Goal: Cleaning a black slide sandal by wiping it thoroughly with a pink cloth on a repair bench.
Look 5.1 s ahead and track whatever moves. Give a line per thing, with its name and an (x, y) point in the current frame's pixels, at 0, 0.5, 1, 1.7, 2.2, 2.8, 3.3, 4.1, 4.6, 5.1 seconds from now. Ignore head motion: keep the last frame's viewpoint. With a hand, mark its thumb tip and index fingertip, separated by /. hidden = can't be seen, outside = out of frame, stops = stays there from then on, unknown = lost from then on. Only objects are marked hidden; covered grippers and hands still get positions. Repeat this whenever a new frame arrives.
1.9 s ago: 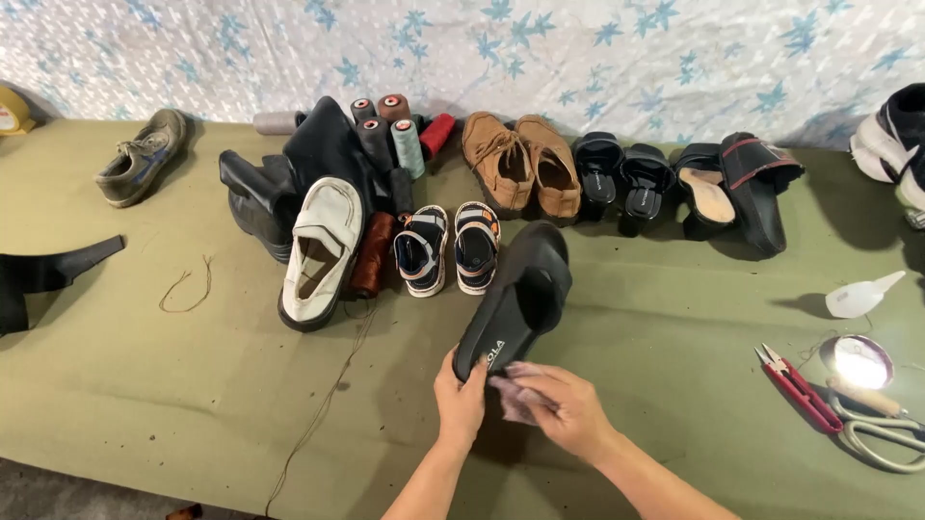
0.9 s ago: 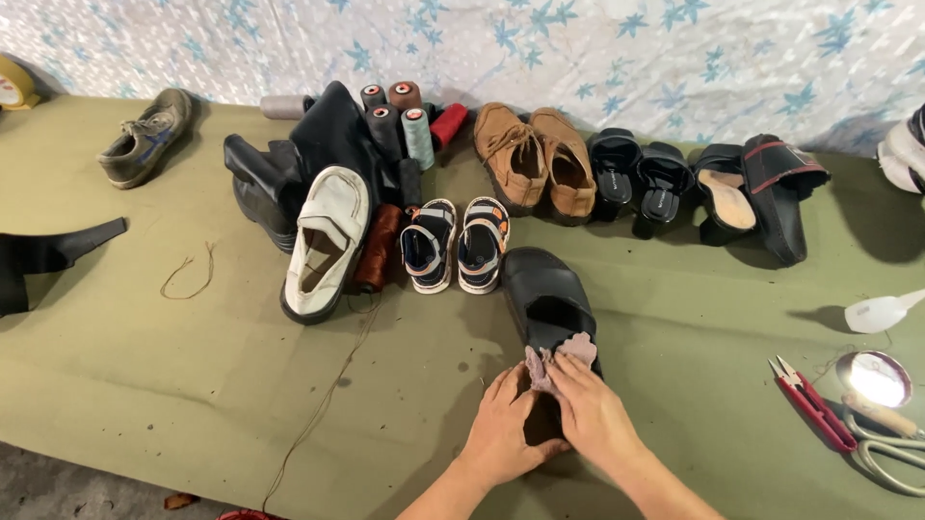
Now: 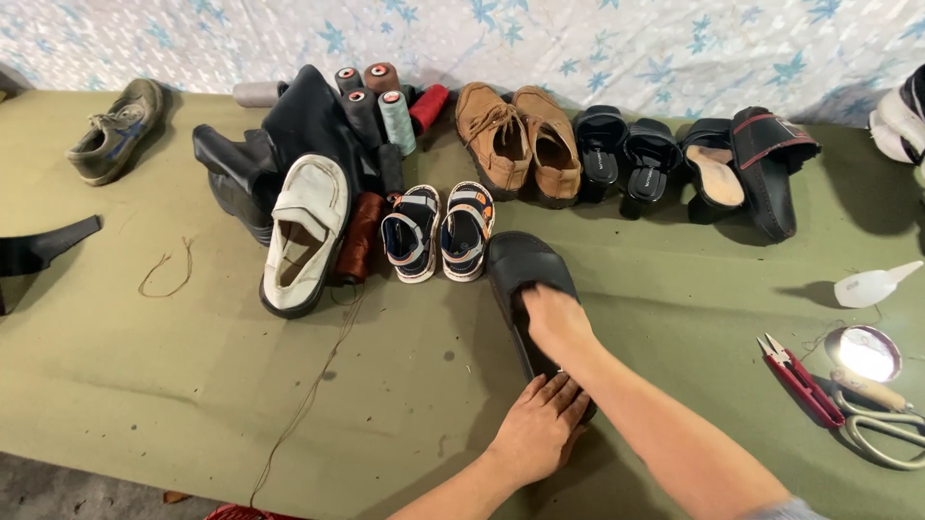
black KOLA slide sandal: (535, 318) (542, 314) (539, 310) (538, 307) (539, 306) (541, 310) (549, 302) stops
pink cloth: (540, 328) (552, 350) (524, 306) (524, 300) hidden hidden (564, 342) (572, 332) (591, 304) (560, 364)
left hand: (581, 426)/(589, 393) (553, 435)/(576, 407) (561, 419)/(574, 396) (571, 435)/(571, 394) (574, 435)/(571, 390) (574, 436)/(572, 390) (571, 435)/(569, 403) (573, 432)/(573, 393) (573, 431)/(568, 386) (560, 416)/(551, 376)
right hand: (541, 308)/(534, 311) (556, 377)/(538, 346) (534, 317)/(521, 304) (528, 307)/(520, 294) (535, 292)/(529, 283) (539, 292)/(537, 296) (550, 369)/(536, 346) (563, 365)/(534, 331) (548, 308)/(540, 278) (569, 353)/(556, 346)

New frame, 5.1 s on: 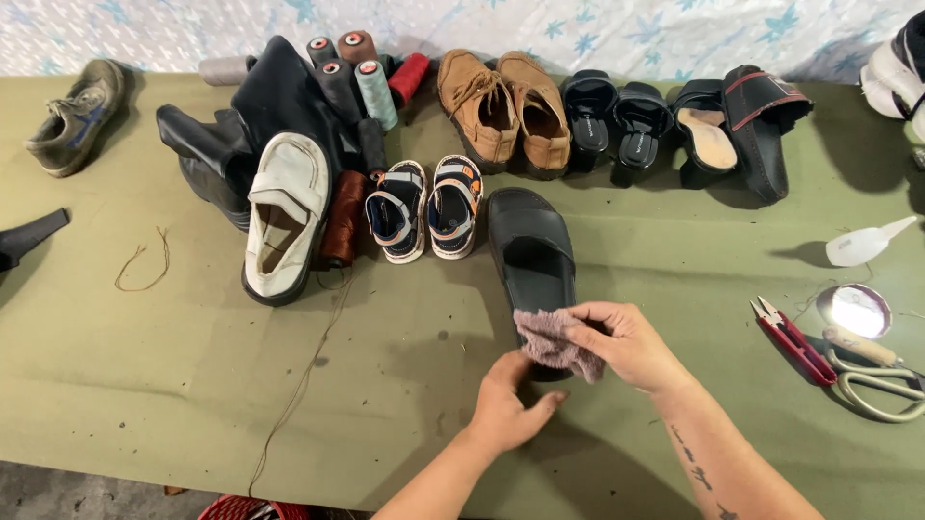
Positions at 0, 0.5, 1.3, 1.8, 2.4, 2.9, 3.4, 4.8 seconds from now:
pink cloth: (556, 342) (531, 369) (524, 365) (583, 219) (569, 248) (552, 292) (555, 288) (540, 271)
left hand: (557, 394)/(547, 354) (506, 344)/(518, 363) (479, 332)/(489, 337) (491, 292)/(478, 274) (552, 354)/(512, 303) (550, 354)/(513, 306) (545, 355)/(513, 309) (563, 369)/(543, 327)
right hand: (565, 331)/(551, 324) (542, 359)/(555, 354) (545, 372)/(546, 372) (617, 225)/(614, 226) (528, 278)/(522, 249) (526, 320)/(521, 319) (532, 298)/(520, 268) (561, 281)/(536, 276)

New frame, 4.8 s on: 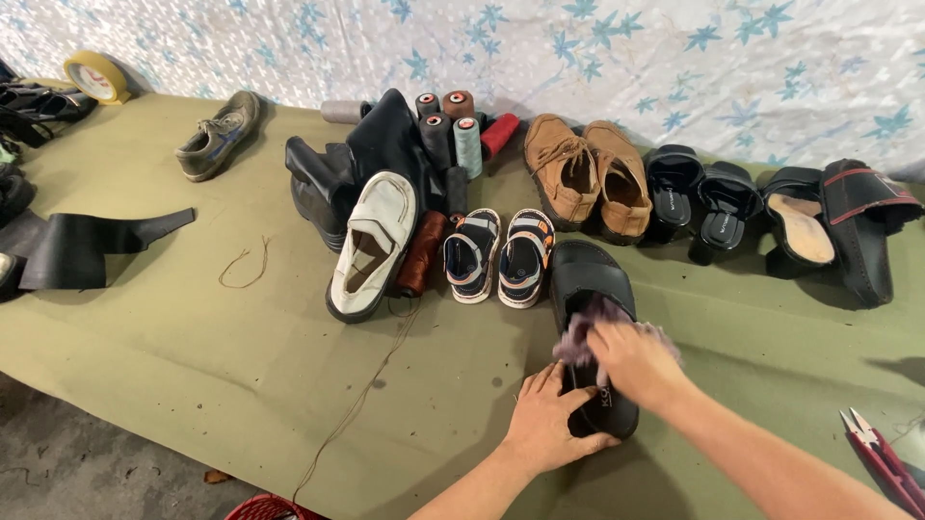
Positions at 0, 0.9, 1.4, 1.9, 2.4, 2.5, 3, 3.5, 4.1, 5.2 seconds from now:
pink cloth: (600, 332) (605, 391) (567, 330) (581, 367) (584, 343) (583, 342) (575, 330) (568, 326) (588, 332) (610, 438)
left hand: (616, 439)/(598, 390) (595, 442)/(572, 395) (608, 446)/(568, 395) (596, 434)/(573, 403) (607, 445)/(594, 396) (607, 443)/(595, 400) (600, 439)/(593, 396) (604, 437)/(591, 404) (604, 436)/(594, 404) (579, 453)/(593, 394)
right hand: (621, 346)/(595, 337) (619, 424)/(607, 415) (586, 346)/(583, 330) (600, 402)/(597, 397) (599, 376)/(584, 356) (603, 367)/(583, 352) (597, 342)/(581, 331) (598, 330)/(583, 312) (622, 352)/(604, 338) (630, 462)/(621, 445)

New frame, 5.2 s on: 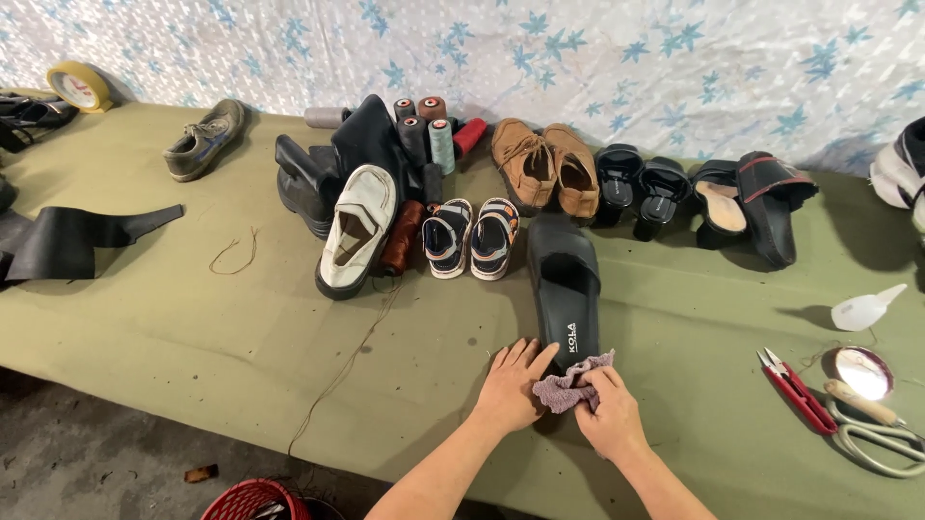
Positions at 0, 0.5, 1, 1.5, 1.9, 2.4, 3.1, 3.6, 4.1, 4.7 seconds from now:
black KOLA slide sandal: (565, 295) (565, 295) (565, 295) (565, 295) (565, 295) (565, 295) (565, 295) (565, 295) (562, 295) (521, 343)
pink cloth: (569, 386) (572, 388) (573, 387) (570, 390) (568, 390) (569, 392) (569, 391) (571, 393) (570, 399) (614, 384)
left hand: (543, 397)/(554, 346) (551, 420)/(541, 374) (546, 428)/(532, 391) (504, 391)/(512, 385) (521, 405)/(520, 397) (525, 408)/(519, 400) (526, 405)/(520, 402) (535, 385)/(538, 372) (611, 267)/(579, 288) (528, 290)/(525, 305)
right hand: (586, 403)/(579, 391) (587, 404)/(582, 390) (587, 403)/(582, 389) (586, 405)/(581, 392) (586, 408)/(579, 391) (586, 409)/(580, 393) (584, 405)/(578, 393) (585, 406)/(578, 395) (589, 413)/(580, 396) (612, 384)/(606, 380)

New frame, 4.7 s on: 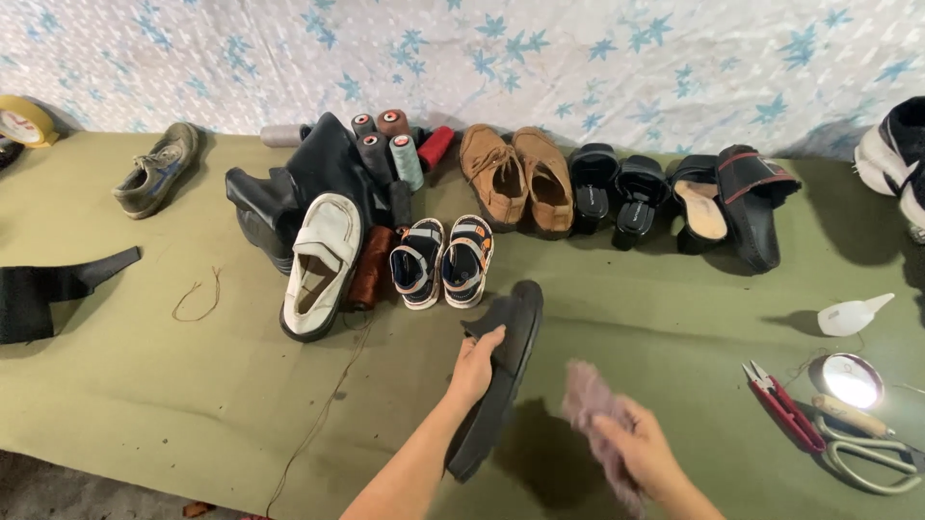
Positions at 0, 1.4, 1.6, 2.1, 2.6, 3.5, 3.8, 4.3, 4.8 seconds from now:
black KOLA slide sandal: (500, 376) (510, 388) (515, 379) (500, 390) (507, 397) (512, 408) (511, 399) (508, 394) (487, 397)
pink cloth: (597, 416) (528, 339) (489, 438) (511, 394) (533, 323) (541, 335) (493, 450) (491, 440) (500, 295)
left hand: (499, 329)/(500, 338) (502, 361)/(480, 384) (505, 361)/(485, 388) (503, 359)/(479, 397) (502, 360)/(480, 385) (502, 370)/(514, 389) (503, 360)/(480, 384) (496, 361)/(472, 378) (471, 351)/(483, 354)
right hand: (594, 418)/(589, 412) (525, 355)/(537, 357) (497, 457)/(500, 451) (519, 409)/(524, 413) (532, 335)/(542, 338) (538, 348)/(553, 349) (505, 459)/(491, 446) (501, 451)/(489, 431) (502, 309)/(509, 304)

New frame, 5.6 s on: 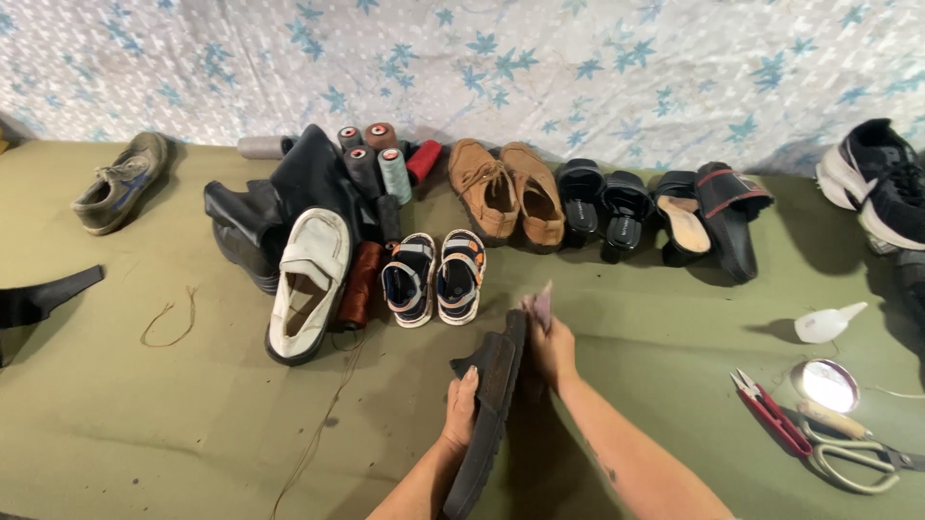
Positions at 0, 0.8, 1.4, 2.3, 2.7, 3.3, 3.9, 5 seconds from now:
black KOLA slide sandal: (491, 407) (482, 399) (519, 414) (531, 411) (501, 415) (537, 405) (536, 397) (509, 399)
pink cloth: (539, 308) (618, 397) (493, 402) (451, 427) (544, 352) (460, 414) (460, 412) (609, 317)
left hand: (471, 372)/(471, 390) (526, 449)/(521, 432) (548, 468)/(562, 433) (476, 453)/(468, 401) (552, 447)/(551, 446) (552, 457)/(549, 449) (552, 449)/(554, 442) (559, 438)/(552, 435)
right hand: (529, 307)/(529, 312) (639, 374)/(625, 374) (487, 457)/(471, 426) (452, 470)/(426, 431) (580, 370)/(542, 353) (457, 457)/(430, 420) (490, 437)/(448, 412) (618, 319)/(609, 318)

